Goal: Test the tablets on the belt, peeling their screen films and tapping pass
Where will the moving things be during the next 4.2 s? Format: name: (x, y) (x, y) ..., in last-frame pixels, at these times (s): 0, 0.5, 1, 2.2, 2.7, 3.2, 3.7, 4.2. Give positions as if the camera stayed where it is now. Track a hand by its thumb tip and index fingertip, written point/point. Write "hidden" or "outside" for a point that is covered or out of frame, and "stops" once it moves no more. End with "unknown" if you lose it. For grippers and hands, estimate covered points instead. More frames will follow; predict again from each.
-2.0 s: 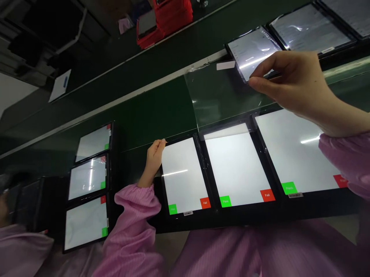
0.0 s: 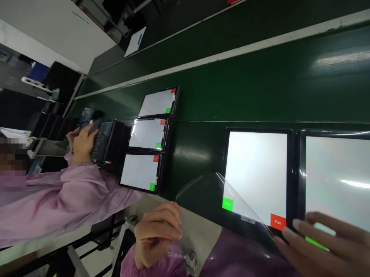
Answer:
clear screen film: (223, 215) (220, 217) (239, 181) (265, 108) (270, 113) (267, 118) (267, 130) (256, 174)
left hand: (177, 237)/(184, 239) (170, 225)/(179, 231) (219, 155)/(226, 150) (252, 225)/(225, 191) (256, 226)/(242, 191) (234, 224)/(221, 189) (230, 228)/(205, 189) (237, 238)/(221, 213)

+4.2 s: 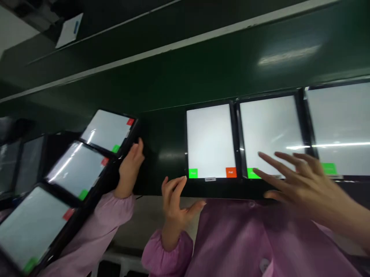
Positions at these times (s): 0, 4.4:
left hand: (204, 199)/(183, 179) (194, 177)/(179, 165)
right hand: (279, 191)/(259, 172) (348, 193)/(337, 176)

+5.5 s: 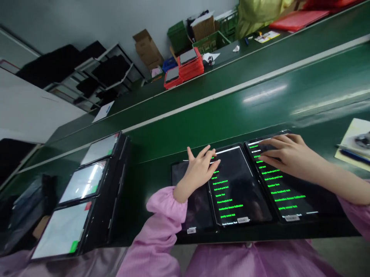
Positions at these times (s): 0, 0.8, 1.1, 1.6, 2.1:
left hand: (216, 164)/(215, 161) (174, 179)/(178, 175) (173, 178)/(178, 173) (173, 178)/(177, 173) (207, 178)/(210, 168)

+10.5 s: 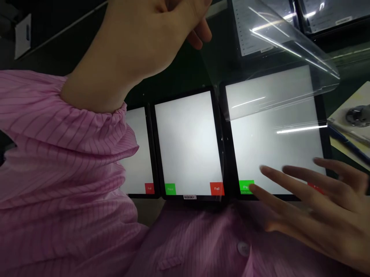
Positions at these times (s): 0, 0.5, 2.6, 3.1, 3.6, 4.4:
clear screen film: (272, 65) (258, 49) (277, 138) stops
clear screen film: (188, 143) (188, 143) hidden (175, 191) (192, 157) (194, 69)
right hand: (266, 210)/(253, 195) (316, 197)/(306, 163) unknown

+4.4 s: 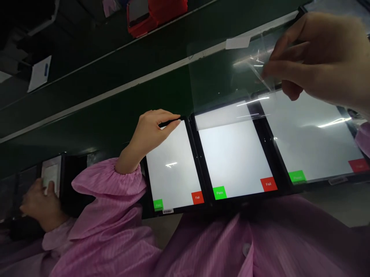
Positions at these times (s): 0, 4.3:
clear screen film: (231, 83) (222, 161)
left hand: (179, 121)/(181, 119) (182, 201)/(176, 176)
right hand: (260, 72)/(274, 64) (234, 211)/(193, 206)

